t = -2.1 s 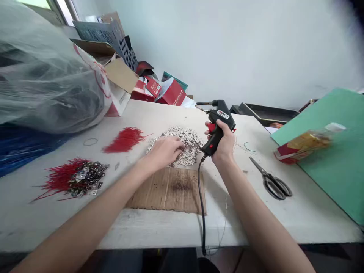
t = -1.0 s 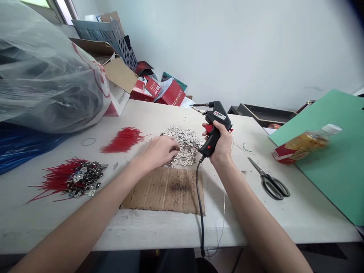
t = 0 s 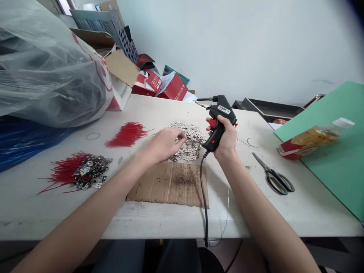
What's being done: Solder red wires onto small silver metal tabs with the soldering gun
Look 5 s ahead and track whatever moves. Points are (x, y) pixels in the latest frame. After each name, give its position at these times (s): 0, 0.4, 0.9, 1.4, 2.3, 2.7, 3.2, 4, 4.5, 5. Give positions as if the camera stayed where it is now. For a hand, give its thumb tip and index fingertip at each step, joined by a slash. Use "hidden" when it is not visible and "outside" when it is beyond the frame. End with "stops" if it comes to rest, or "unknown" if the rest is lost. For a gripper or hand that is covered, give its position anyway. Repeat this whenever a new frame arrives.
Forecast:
left hand: (183, 139)/(184, 141) (191, 168)/(196, 172) (185, 180)/(184, 183) (179, 178)/(183, 182) (183, 182)/(185, 185) (180, 179)/(181, 184) (179, 179)/(180, 184) (176, 168)/(178, 171) (116, 143)/(122, 141) (117, 145)/(123, 145)
right hand: (219, 115)/(214, 116) (220, 115)/(214, 115) (220, 115)/(214, 116) (219, 115)/(213, 116) (213, 115)/(209, 117) (214, 115)/(209, 118) (214, 115)/(209, 117) (213, 115)/(208, 117) (210, 117)/(208, 116) (210, 116)/(207, 117)

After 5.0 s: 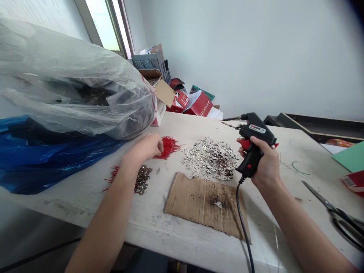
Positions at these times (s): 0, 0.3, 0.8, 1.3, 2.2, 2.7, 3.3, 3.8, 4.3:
black and red soldering gun: (255, 136) (257, 134) (259, 133) (236, 136) (240, 135) (242, 136) (254, 135) stops
short red wire: hidden hidden hidden (213, 154) (216, 155) (217, 155) (213, 198) stops
left hand: (158, 156)/(162, 156) (158, 154)/(161, 155) (169, 146)/(171, 147) (217, 157)/(213, 157) (219, 158)/(215, 157) (219, 156)/(217, 156) (207, 195)/(206, 202) stops
right hand: (252, 136)/(246, 135) (253, 135)/(247, 136) (257, 134)/(250, 135) (219, 154)/(222, 146) (223, 151)/(226, 145) (225, 150)/(227, 146) (241, 143)/(240, 143) stops

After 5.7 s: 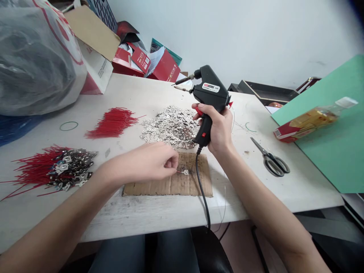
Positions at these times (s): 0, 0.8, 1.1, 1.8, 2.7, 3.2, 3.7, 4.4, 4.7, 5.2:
left hand: (173, 170)/(171, 173) (175, 169)/(172, 174) (175, 169)/(172, 174) (176, 171)/(173, 175) (175, 168)/(177, 173) (179, 168)/(182, 174) stops

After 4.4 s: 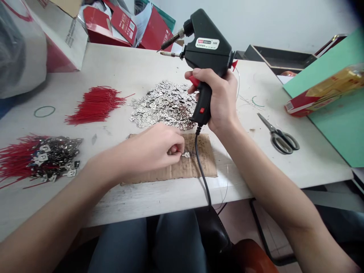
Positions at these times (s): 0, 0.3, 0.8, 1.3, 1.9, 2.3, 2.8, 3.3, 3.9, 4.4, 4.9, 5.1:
black and red soldering gun: (207, 53) (207, 53) (207, 53) (207, 53) (207, 54) (206, 55) (206, 55) (205, 56) (203, 55) outside (264, 167) (242, 175)
short red wire: (181, 154) (181, 154) (181, 154) (181, 154) (182, 154) (182, 154) (182, 154) (182, 154) (181, 149) (176, 150) (171, 158) (165, 165)
left hand: (175, 153)/(174, 159) (175, 154)/(177, 159) (175, 153)/(177, 159) (175, 153)/(174, 160) (179, 153)/(178, 159) (176, 154)/(177, 159) (176, 153)/(180, 158) (174, 154)/(180, 158) (176, 150)/(180, 153) (175, 146)/(174, 152) (163, 158)/(165, 162) (159, 164)/(161, 167)
right hand: (193, 66)/(195, 77) (192, 67)/(194, 75) (192, 66)/(195, 75) (192, 65)/(195, 76) (192, 65)/(195, 76) (192, 66)/(196, 78) (191, 68)/(195, 76) (190, 70)/(194, 77) (189, 72)/(190, 76) (236, 37)/(232, 36) (248, 180)/(241, 173) (234, 186)/(226, 180)

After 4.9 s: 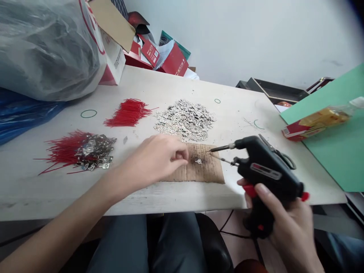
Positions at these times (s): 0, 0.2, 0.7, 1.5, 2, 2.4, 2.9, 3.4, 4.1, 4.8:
black and red soldering gun: (266, 176) (248, 182) (249, 184) (250, 184) (247, 186) (247, 186) (246, 186) (246, 186) (252, 188) (247, 187)
short red wire: (190, 162) (184, 167) (194, 160) (197, 161) (197, 160) stops
left hand: (183, 161)/(185, 164) (180, 165)/(180, 169) (190, 161)/(190, 162) (193, 162)/(194, 161) (192, 162)/(195, 161) (188, 161)/(196, 160) stops
right hand: (253, 185)/(247, 181) (242, 189)/(233, 186) (241, 187)/(233, 189) (242, 188)/(236, 188) (240, 189)/(232, 189) (239, 188)/(232, 193) (238, 188)/(234, 198) (238, 188)/(231, 190) (242, 190)/(237, 186) (239, 189)/(234, 190)

